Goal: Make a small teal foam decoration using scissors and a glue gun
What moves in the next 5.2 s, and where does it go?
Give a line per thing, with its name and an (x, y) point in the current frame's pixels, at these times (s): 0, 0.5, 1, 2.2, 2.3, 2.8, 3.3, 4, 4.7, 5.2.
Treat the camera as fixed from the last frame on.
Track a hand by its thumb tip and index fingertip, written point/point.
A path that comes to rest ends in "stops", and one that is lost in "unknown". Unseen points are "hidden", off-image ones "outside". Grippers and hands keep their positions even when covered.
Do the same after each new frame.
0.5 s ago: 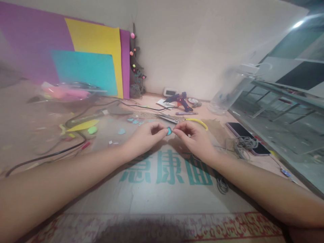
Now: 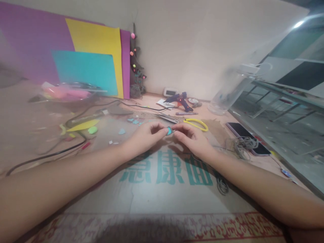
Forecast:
small teal foam piece: (169, 131) (170, 132) (171, 132) (171, 134) (170, 134) (170, 133) (172, 134) (170, 133) (171, 138) (173, 131)
left hand: (170, 130)/(166, 136) (169, 131)/(166, 137) (170, 132)/(167, 139) (170, 133)/(166, 141) (170, 133)/(166, 140) (170, 132)/(166, 139) (170, 133)/(167, 141) (169, 129)/(165, 138) (169, 134)/(176, 131) (170, 131)/(170, 132)
right hand: (173, 132)/(170, 130) (173, 134)/(172, 133) (173, 132)/(174, 135) (176, 130)/(175, 137) (177, 129)/(173, 134) (173, 136)/(172, 133) (174, 134)/(174, 136) (173, 133)/(175, 135) (174, 136)/(173, 139) (178, 126)/(170, 136)

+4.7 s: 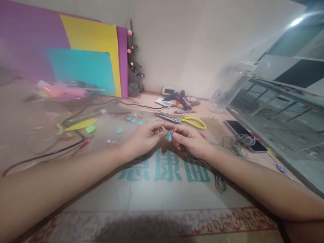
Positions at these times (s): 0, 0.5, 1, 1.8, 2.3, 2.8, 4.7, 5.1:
small teal foam piece: (170, 136) (171, 129) (168, 126) (169, 128) (170, 130) (171, 134) (160, 120) (160, 120)
scissors with yellow and orange handles: (182, 122) (182, 122) (182, 122) (182, 122) (182, 122) (182, 122) (205, 118) (208, 121)
tangled gray cord: (219, 179) (220, 180) (218, 173) (219, 175) (219, 175) (219, 176) (217, 172) (218, 172)
left hand: (167, 132)/(174, 129) (168, 129)/(168, 131) (165, 126)/(166, 127) (168, 128)/(167, 128) (167, 129)/(167, 129) (167, 131)/(169, 133) (159, 120)/(159, 124) (159, 120)/(158, 125)
right hand: (172, 134)/(172, 137) (176, 124)/(168, 134) (191, 111)/(194, 117) (184, 131)/(181, 132) (178, 125)/(179, 128) (171, 134)/(175, 142) (197, 129)/(196, 111) (202, 131)/(201, 116)

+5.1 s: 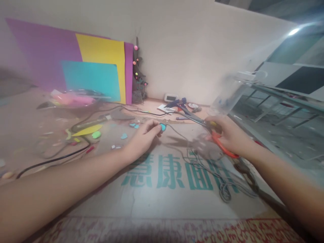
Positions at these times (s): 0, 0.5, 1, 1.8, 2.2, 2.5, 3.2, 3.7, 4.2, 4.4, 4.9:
small teal foam piece: (163, 127) (165, 129) (169, 135) (170, 137) (170, 137) (170, 136) (169, 135) (171, 136) (172, 140) stops
scissors with yellow and orange handles: (209, 128) (202, 134) (199, 138) (199, 139) (199, 139) (199, 139) (206, 134) (192, 135) stops
tangled gray cord: (220, 180) (220, 180) (221, 182) (221, 182) (221, 182) (221, 182) (224, 189) stops
left hand: (162, 126)/(161, 132) (163, 128)/(162, 133) (168, 133)/(164, 138) (169, 134)/(166, 140) (169, 134)/(166, 140) (170, 135)/(165, 140) (169, 133)/(166, 139) (170, 136)/(168, 140) (169, 138)/(168, 143) (169, 139)/(168, 142) (171, 140)/(168, 144)
right hand: (204, 137)/(203, 123) (199, 143)/(199, 130) (194, 147)/(196, 133) (196, 145)/(196, 136) (195, 147)/(196, 134) (196, 148)/(197, 135) (197, 140)/(199, 128) (199, 138)/(195, 130) (174, 139)/(171, 137) (176, 139)/(173, 138) (174, 140)/(175, 143)

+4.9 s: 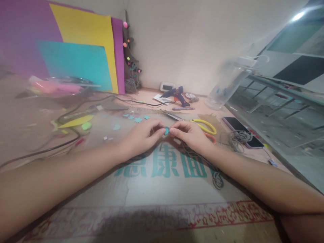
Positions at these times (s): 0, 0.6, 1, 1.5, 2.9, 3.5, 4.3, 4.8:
small teal foam piece: (167, 131) (167, 130) (166, 129) (167, 130) (169, 133) (166, 124) (169, 130) (170, 133)
left hand: (165, 130)/(163, 135) (165, 130)/(163, 135) (164, 128)/(162, 133) (166, 128)/(163, 134) (169, 134)/(174, 127) (166, 125)/(162, 127) (165, 131)/(165, 132) (166, 129)/(168, 129)
right hand: (169, 130)/(170, 133) (169, 130)/(170, 135) (172, 123)/(171, 127) (168, 131)/(169, 135) (170, 130)/(166, 131) (174, 124)/(172, 124) (171, 129)/(171, 133) (171, 130)/(173, 132)

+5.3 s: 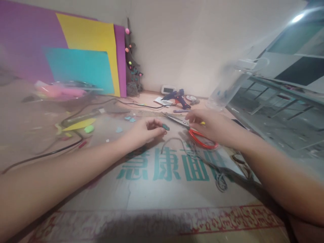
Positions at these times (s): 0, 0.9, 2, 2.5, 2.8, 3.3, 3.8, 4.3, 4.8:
small teal foam piece: (166, 127) (160, 119) (159, 122) (160, 121) (160, 121) (161, 120) (163, 123) (170, 131) (170, 134)
scissors with yellow and orange handles: (191, 128) (187, 120) (184, 126) (184, 127) (184, 127) (183, 122) stops
left hand: (167, 131)/(165, 130) (164, 121)/(159, 123) (162, 126)/(160, 126) (162, 125)/(161, 123) (163, 123)/(159, 124) (165, 122)/(159, 124) (166, 124)/(162, 126) (169, 132)/(166, 134) (169, 133)/(167, 136)
right hand: (189, 125)/(186, 122) (183, 125)/(180, 113) (175, 135)/(179, 124) (175, 137)/(179, 125) (175, 137)/(178, 126) (183, 127)/(182, 114) (183, 126)/(180, 118) (171, 135)/(172, 133) (173, 132)/(174, 139)

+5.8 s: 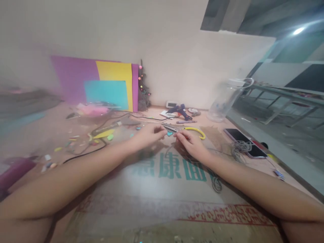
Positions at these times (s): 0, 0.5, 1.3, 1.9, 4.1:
small teal foam piece: (170, 133) (126, 122) hidden hidden hidden
left hand: (168, 131)/(166, 137) (126, 121)/(120, 123) (128, 128)/(130, 129) (154, 138)/(149, 141) unknown
right hand: (178, 134)/(175, 138) (175, 138)/(172, 140) (174, 140)/(172, 142) (189, 128)/(184, 130) (235, 135)/(230, 138)

